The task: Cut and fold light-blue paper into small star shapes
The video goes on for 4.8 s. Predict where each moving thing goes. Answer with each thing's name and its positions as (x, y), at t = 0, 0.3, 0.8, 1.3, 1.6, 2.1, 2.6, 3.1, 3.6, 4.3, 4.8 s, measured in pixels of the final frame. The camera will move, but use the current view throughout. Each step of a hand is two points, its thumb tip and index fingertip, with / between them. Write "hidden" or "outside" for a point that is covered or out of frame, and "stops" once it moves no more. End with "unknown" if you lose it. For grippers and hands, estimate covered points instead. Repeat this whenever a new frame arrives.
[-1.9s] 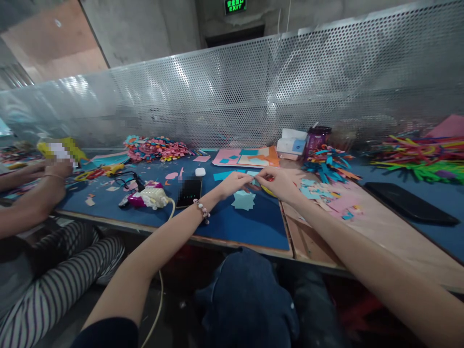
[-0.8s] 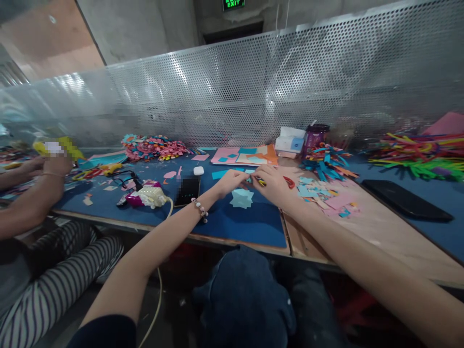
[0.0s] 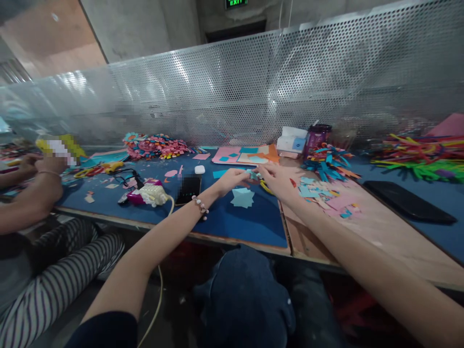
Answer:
small folded light-blue paper star: (255, 174) (255, 177) (255, 178) (254, 175) (256, 179) (253, 179) (243, 162) hidden hidden hidden hidden
left hand: (253, 175)/(255, 179) (256, 177)/(257, 183) (256, 178)/(260, 183) (254, 176)/(254, 180) (256, 178)/(254, 183) (254, 181)/(252, 184) (237, 159)/(240, 165) (209, 162)/(209, 160) (216, 163)/(219, 162) (239, 174)/(240, 175) (243, 172)/(243, 178)
right hand: (258, 168)/(253, 176) (255, 174)/(256, 177) (254, 177)/(255, 181) (256, 172)/(256, 176) (259, 171)/(261, 181) (254, 177)/(259, 185) (249, 162)/(254, 169) (217, 179)/(219, 180) (231, 187)/(229, 181) (244, 205)/(241, 187) (240, 200)/(239, 187)

